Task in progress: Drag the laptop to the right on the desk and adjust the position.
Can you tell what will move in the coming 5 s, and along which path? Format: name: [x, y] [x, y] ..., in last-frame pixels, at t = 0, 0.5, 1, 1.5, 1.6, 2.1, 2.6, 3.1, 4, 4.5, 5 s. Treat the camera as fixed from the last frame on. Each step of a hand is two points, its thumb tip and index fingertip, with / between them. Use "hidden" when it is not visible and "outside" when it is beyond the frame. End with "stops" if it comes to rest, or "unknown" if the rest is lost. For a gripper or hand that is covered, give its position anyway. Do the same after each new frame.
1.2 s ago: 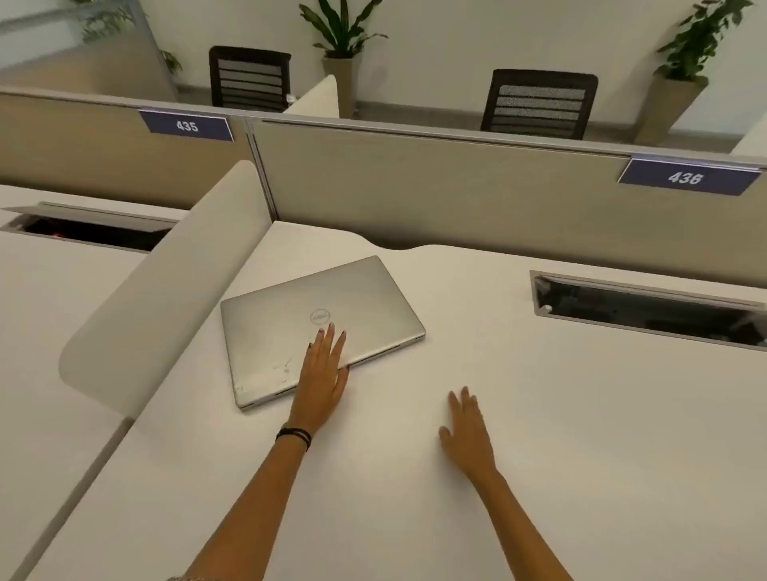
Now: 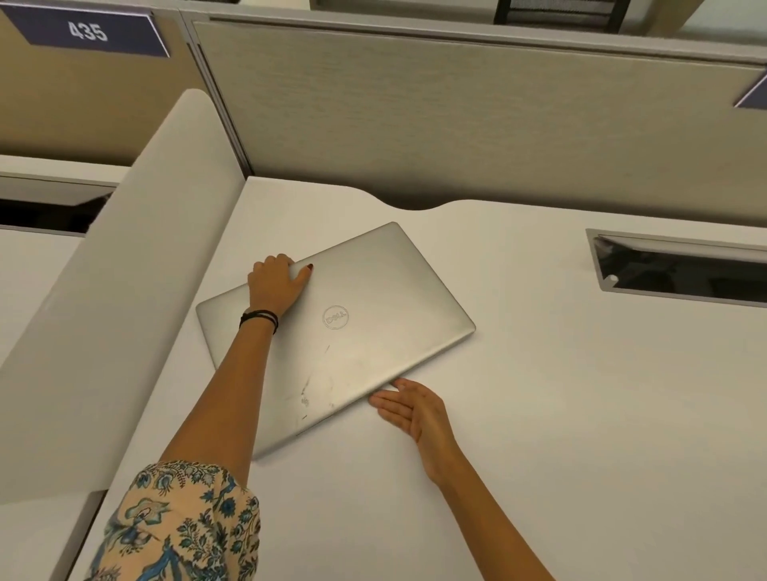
silver Dell laptop: [334, 321] [349, 349] [394, 392] [535, 519] [562, 548] outside outside outside outside outside outside
left hand: [306, 266]/[286, 267] [310, 289]/[292, 310] [325, 329]/[294, 355] [431, 479]/[418, 495] [451, 504]/[437, 514] [494, 554]/outside outside outside outside outside/[580, 465] [626, 487]/[562, 410]
right hand: [398, 389]/[389, 382] [407, 388]/[408, 379] [481, 393]/[468, 387] [621, 441]/[623, 465] [642, 453]/[661, 484] [683, 512]/[714, 540] [716, 494]/[720, 521] [736, 468]/outside outside outside outside

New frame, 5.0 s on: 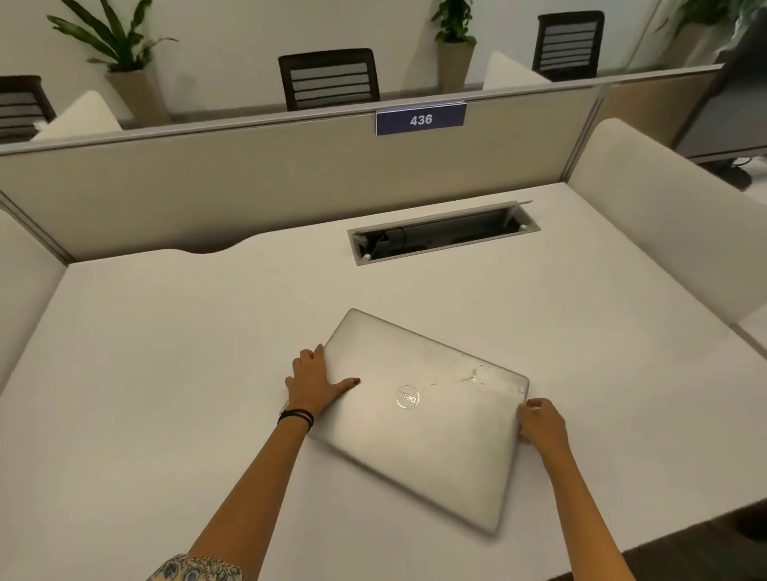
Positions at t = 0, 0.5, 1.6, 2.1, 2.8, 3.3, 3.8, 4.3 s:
silver Dell laptop: [409, 400] [408, 400] [401, 439] [393, 427] [393, 394] stops
left hand: [360, 378]/[319, 347] [351, 366]/[316, 360] [304, 424]/[284, 448] [291, 427]/[275, 452] [298, 400]/[284, 424] [298, 397]/[282, 420] [303, 400]/[279, 426] [301, 403]/[279, 430]
right hand: [522, 405]/[525, 406] [524, 418]/[520, 434] [512, 403]/[506, 415] [491, 385]/[492, 392] [477, 352]/[484, 359] [472, 343]/[480, 356] [480, 339]/[481, 361] [479, 342]/[487, 362]

